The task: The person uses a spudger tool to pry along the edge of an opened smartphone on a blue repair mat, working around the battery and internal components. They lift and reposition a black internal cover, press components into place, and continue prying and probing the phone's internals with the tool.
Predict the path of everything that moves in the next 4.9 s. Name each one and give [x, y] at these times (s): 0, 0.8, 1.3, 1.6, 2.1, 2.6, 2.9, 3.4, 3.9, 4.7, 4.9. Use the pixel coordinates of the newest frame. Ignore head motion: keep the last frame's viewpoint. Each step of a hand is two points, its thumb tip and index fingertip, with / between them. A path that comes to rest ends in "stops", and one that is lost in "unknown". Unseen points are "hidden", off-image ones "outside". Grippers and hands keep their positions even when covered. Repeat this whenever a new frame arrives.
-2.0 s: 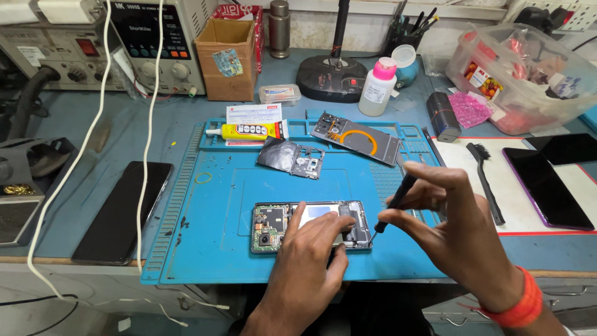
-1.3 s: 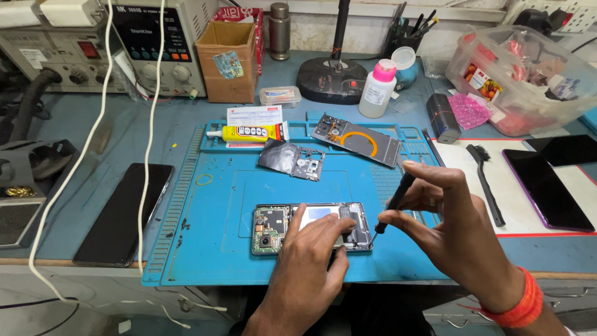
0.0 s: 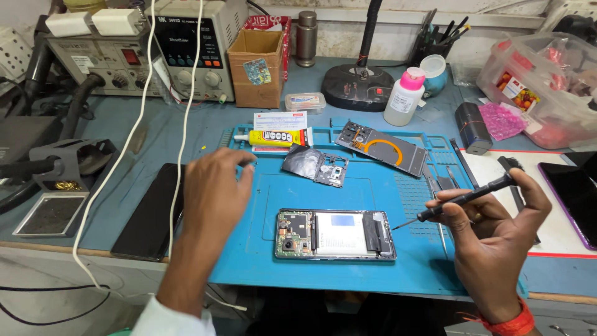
left hand: [251, 170]/[251, 161] [253, 166]/[250, 167] [255, 157]/[254, 161] [256, 164]/[253, 164] [264, 165]/[261, 164] [257, 168]/[255, 170] [263, 169]/[258, 170] [339, 203]/[344, 183] [379, 230]/[392, 212] [391, 233]/[394, 189] [390, 232]/[395, 194]
right hand: [449, 206]/[503, 171] [446, 207]/[499, 172] [442, 208]/[495, 172] [442, 209]/[495, 172] [443, 208]/[496, 171] [446, 208]/[499, 172] [447, 208]/[501, 172] [447, 208]/[502, 174] [449, 208]/[501, 173] [453, 201]/[514, 163] [454, 201]/[514, 161]

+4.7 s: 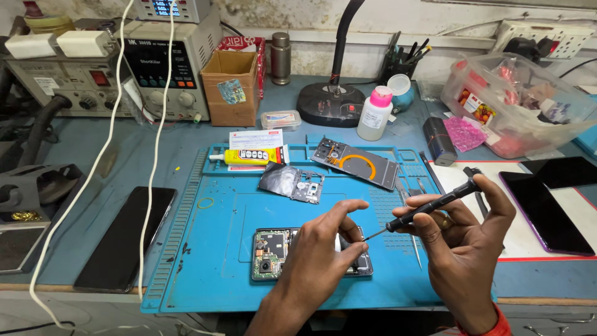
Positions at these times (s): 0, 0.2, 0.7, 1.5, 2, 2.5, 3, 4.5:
black precision screwdriver: [424, 210] [423, 209] [406, 209] [379, 207] [382, 201] [379, 203] [380, 202] [374, 206]
left hand: [364, 249]/[365, 206] [364, 249]/[367, 210] [362, 247]/[365, 215] [352, 250]/[365, 208] [351, 254]/[346, 206] [351, 253]/[346, 212] [349, 252]/[347, 242] [344, 254]/[353, 246]
right hand: [419, 215]/[470, 177] [421, 216]/[470, 176] [404, 218]/[443, 174] [383, 217]/[396, 168] [374, 214]/[396, 161] [381, 209]/[395, 162] [381, 207]/[396, 161] [378, 212]/[385, 169]

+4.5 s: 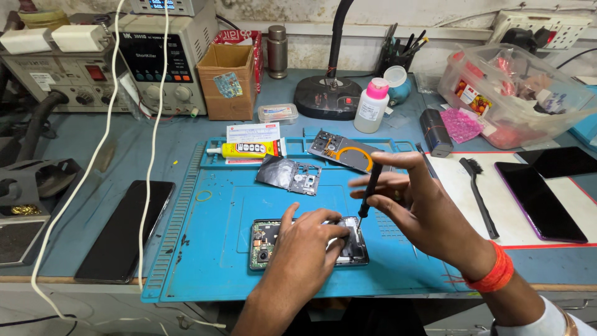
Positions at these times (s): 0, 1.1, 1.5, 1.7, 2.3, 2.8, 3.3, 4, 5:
black precision screwdriver: [368, 194] [369, 192] [369, 193] [369, 194] [389, 190] [402, 188] stops
left hand: [340, 243]/[349, 235] [337, 245]/[345, 237] [338, 245]/[346, 236] [337, 247]/[349, 234] [302, 229]/[307, 217] [231, 205]/[228, 203] [236, 207]/[228, 206] [237, 202]/[227, 201] [237, 201]/[238, 184]
right hand: [373, 200]/[380, 158] [368, 199]/[380, 154] [368, 201]/[383, 155] [367, 204]/[381, 157] [384, 197]/[414, 153] [396, 193]/[433, 156] [398, 193]/[435, 157] stops

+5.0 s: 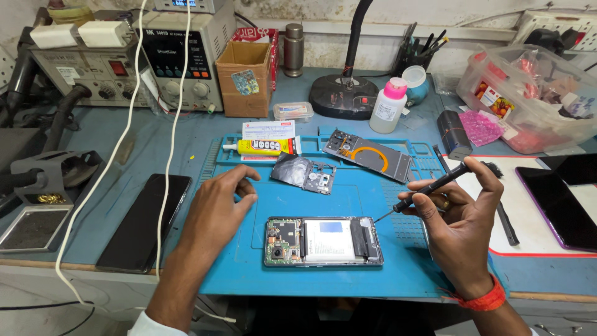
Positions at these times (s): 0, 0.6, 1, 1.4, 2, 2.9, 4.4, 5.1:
black precision screwdriver: [424, 192] [441, 202] [439, 203] [435, 200] [410, 204] [387, 210] [378, 216] [378, 210]
left hand: [254, 198]/[255, 180] [364, 231]/[360, 189] [364, 233]/[362, 196] [370, 233]/[369, 206] [369, 244]/[377, 217] [356, 250]/[370, 209] [356, 252]/[363, 216] [357, 254]/[365, 218]
right hand: [418, 198]/[459, 163] [435, 209]/[501, 172] [433, 208]/[498, 175] [428, 210]/[488, 166] [406, 219]/[437, 172] [393, 222]/[408, 174] [387, 217]/[395, 175] [377, 219]/[389, 169]

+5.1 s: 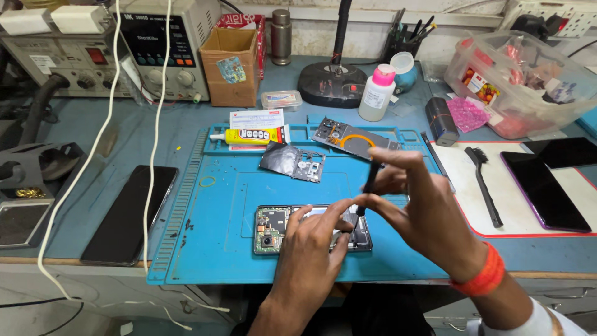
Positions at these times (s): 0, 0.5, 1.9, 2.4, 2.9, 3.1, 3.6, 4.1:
black precision screwdriver: [366, 194] [363, 199] [369, 195] [376, 190] [414, 180] stops
left hand: [346, 239]/[353, 203] [346, 237]/[349, 203] [346, 236]/[350, 206] [345, 235]/[349, 210] [212, 170]/[211, 172] [219, 180]/[216, 178] [227, 179]/[222, 176] [235, 180]/[239, 167]
right hand: [365, 203]/[376, 153] [368, 206]/[376, 160] [364, 202]/[381, 150] [373, 197]/[402, 146] [410, 184]/[457, 150] stops

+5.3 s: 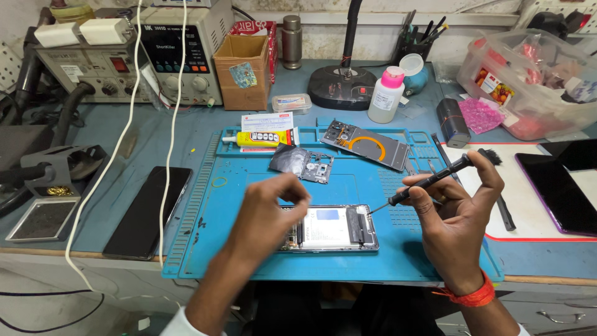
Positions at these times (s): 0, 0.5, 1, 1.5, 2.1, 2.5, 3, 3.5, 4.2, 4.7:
black precision screwdriver: [422, 185] [403, 188] [371, 177] [378, 178] [382, 166] [371, 176] [353, 175] [367, 179] [388, 184] [388, 184]
opened smartphone with exposed battery: [320, 229] [320, 229] [320, 229] [318, 228] [340, 221] stops
black internal cover with graphite sheet: [301, 164] [301, 164] [301, 164] [301, 164] [301, 164] [301, 164] [301, 164] [300, 163] [288, 173] [299, 158]
left hand: [306, 203]/[304, 199] [303, 200]/[306, 179] [255, 193]/[258, 186] [267, 267]/[268, 194] [297, 248]/[291, 197] [299, 247]/[291, 199] [298, 248]/[290, 202] [297, 246]/[289, 200] [284, 211]/[245, 161] [291, 200]/[264, 160]
right hand: [414, 189]/[462, 155] [399, 196]/[448, 154] [374, 188]/[412, 145] [384, 186]/[424, 146] [395, 169]/[436, 143] [385, 186]/[390, 171] [355, 186]/[357, 162] [312, 182]/[328, 149] [318, 175]/[311, 160] [320, 181]/[322, 172]

